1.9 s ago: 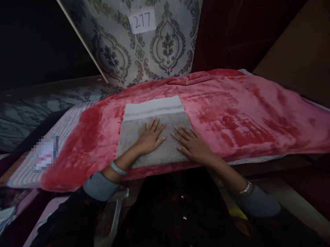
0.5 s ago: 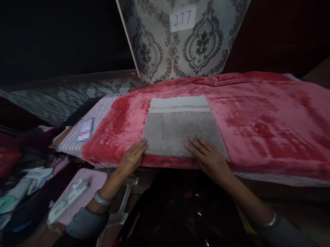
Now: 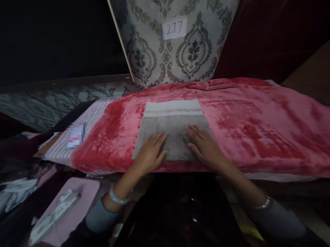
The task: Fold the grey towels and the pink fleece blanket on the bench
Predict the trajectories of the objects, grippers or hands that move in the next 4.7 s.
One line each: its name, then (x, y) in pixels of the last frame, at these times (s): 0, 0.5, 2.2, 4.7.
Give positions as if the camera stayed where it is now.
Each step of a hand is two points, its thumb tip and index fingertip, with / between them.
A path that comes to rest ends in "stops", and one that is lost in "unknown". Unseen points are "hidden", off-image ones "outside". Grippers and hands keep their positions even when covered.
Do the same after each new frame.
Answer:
grey towel with pale striped border: (174, 128) (174, 128) (174, 128) (186, 134)
left hand: (165, 151)/(166, 137) (168, 157)/(168, 140) (171, 151)/(181, 143) unknown
right hand: (187, 145)/(184, 131) (188, 153)/(184, 139) (204, 125)/(196, 125) (202, 132)/(200, 121)

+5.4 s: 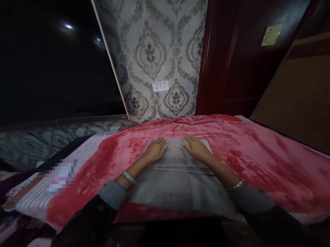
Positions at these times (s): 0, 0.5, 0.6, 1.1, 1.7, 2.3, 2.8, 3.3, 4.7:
left hand: (165, 149)/(166, 142) (169, 155)/(164, 145) (166, 154)/(160, 145) (164, 161)/(160, 149) (162, 192)/(156, 171) (181, 170)/(181, 156) (161, 164)/(156, 152) (183, 148)/(183, 142) (185, 197)/(184, 173)
right hand: (182, 147)/(181, 140) (176, 155)/(178, 146) (176, 155)/(177, 145) (183, 157)/(181, 149) (185, 168)/(182, 158) (187, 163)/(185, 153) (187, 164)/(184, 155) (192, 147)/(189, 139) (191, 152)/(190, 145)

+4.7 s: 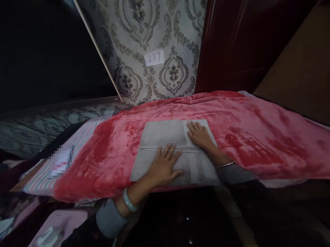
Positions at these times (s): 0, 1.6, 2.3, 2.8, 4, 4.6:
grey towel with pale striped border: (176, 150) (174, 149) (164, 135) (163, 107) (166, 151) (170, 152)
left hand: (182, 173)/(181, 152) (149, 137)/(148, 137) (152, 99)/(150, 97) (133, 117)/(136, 115) (142, 165)/(130, 158) (142, 161)/(130, 156)
right hand: (189, 131)/(188, 125) (188, 131)/(186, 122) (180, 101)/(181, 99) (200, 111)/(195, 107) unknown

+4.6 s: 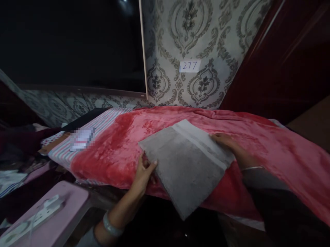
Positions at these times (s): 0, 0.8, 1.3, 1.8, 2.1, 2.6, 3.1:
grey towel with pale striped border: (186, 160) (193, 158) stops
right hand: (210, 136)/(211, 141) (225, 147)/(224, 151) (199, 148)/(199, 140) stops

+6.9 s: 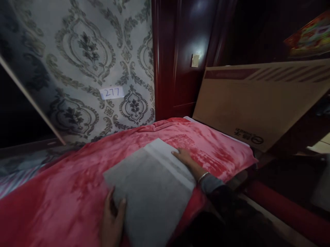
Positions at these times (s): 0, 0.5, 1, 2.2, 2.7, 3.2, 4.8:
grey towel with pale striped border: (151, 189) (165, 191) (170, 190) stops
left hand: (123, 196)/(114, 188) (131, 196)/(127, 184) (158, 194)/(152, 178) (160, 159)/(156, 150) (147, 158)/(145, 152) (125, 180)/(125, 177) (138, 186)/(131, 173)
right hand: (172, 152)/(174, 153) (184, 152)/(183, 151) (168, 169)/(168, 158) (166, 184)/(167, 168) (183, 197)/(179, 181) (205, 217)/(197, 208) (187, 201)/(183, 189)

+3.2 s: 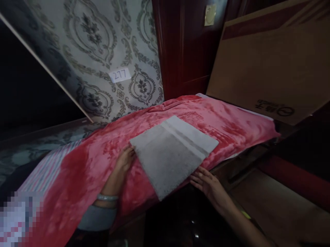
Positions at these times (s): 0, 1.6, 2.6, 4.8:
grey towel with pale striped border: (170, 152) (170, 153) (149, 161) (203, 126)
left hand: (136, 147)/(136, 145) (145, 149)/(140, 142) (124, 141)/(124, 137) (196, 92)/(189, 94)
right hand: (198, 172)/(195, 168) (184, 161)/(183, 154) (179, 141)/(179, 140) (221, 173)/(210, 155)

